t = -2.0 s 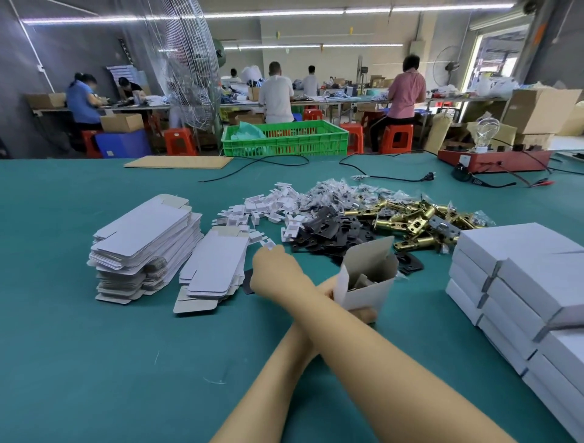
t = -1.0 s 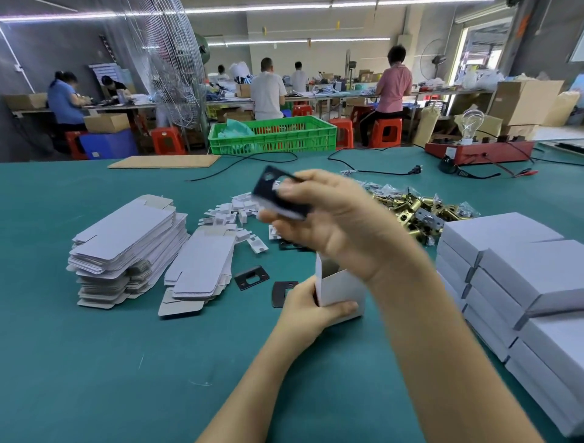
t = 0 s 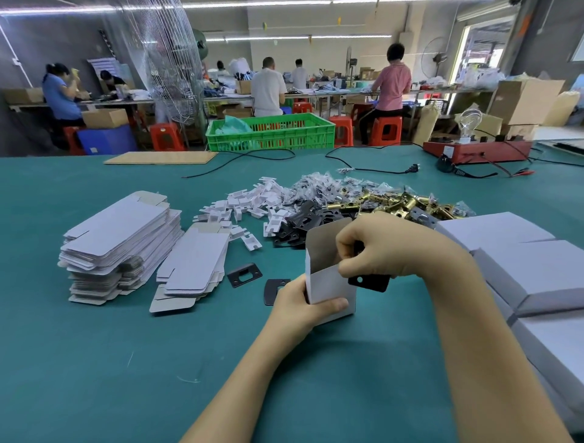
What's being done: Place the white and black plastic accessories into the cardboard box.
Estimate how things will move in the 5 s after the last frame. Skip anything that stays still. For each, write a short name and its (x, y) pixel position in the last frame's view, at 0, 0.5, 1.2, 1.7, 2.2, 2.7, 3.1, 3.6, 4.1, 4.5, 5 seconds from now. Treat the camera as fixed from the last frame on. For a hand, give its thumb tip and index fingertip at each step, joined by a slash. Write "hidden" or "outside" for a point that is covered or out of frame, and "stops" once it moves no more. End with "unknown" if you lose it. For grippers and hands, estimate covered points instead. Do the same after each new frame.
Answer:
small white cardboard box: (329, 279) (331, 277) (324, 274) (316, 271) (318, 269) (284, 261) (297, 258) (295, 259) (297, 259) (319, 260) (323, 266)
black plastic plate: (369, 273) (373, 223) (359, 211) (319, 241) hidden hidden hidden hidden hidden hidden hidden
small clear bag of screws: (370, 262) (370, 262) (370, 262) (370, 262) (370, 262) (370, 262) (370, 262) (370, 262) (367, 267) (377, 178) (348, 246)
left hand: (345, 301)/(339, 280) (345, 303)/(338, 281) (340, 297)/(332, 278) (333, 291)/(321, 272) (336, 293)/(324, 273) (304, 270)/(294, 264) (311, 271)/(303, 262) (310, 270)/(300, 259) (312, 271)/(302, 260) (327, 281)/(321, 261) (331, 288)/(326, 271)
right hand: (341, 266)/(354, 268) (364, 200)/(371, 215) (364, 220)/(356, 208) (322, 215)/(326, 231) (333, 201)/(332, 222) (384, 205)/(380, 218) (364, 188)/(364, 186) (357, 234)/(356, 234) (373, 266)/(375, 275) (378, 182)/(371, 156) (357, 236)/(343, 240)

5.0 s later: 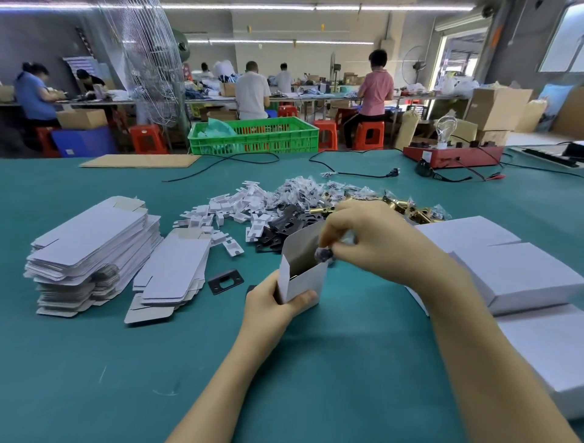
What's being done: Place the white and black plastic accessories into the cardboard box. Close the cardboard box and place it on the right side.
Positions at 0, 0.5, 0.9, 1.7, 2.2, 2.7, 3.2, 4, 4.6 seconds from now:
small white cardboard box: (303, 272) (303, 282) (304, 283) (317, 289) (319, 292) (324, 299) (319, 296) (318, 298) (320, 286)
small clear bag of screws: (325, 253) (312, 247) (301, 260) (319, 268) hidden hidden hidden hidden hidden
left hand: (311, 294)/(306, 277) (317, 296)/(308, 276) (319, 301)/(309, 270) (303, 264)/(315, 248) (301, 259)/(315, 245) (319, 269)/(323, 263) (306, 274)/(307, 250) (303, 271)/(316, 265) (311, 280)/(309, 259)
right hand: (335, 243)/(320, 247) (304, 244)/(299, 239) (342, 234)/(328, 252) (341, 252)/(303, 253) (332, 257)/(322, 240) (349, 260)/(330, 261) (338, 269)/(333, 255) (336, 268)/(328, 262) (315, 279)/(339, 255)

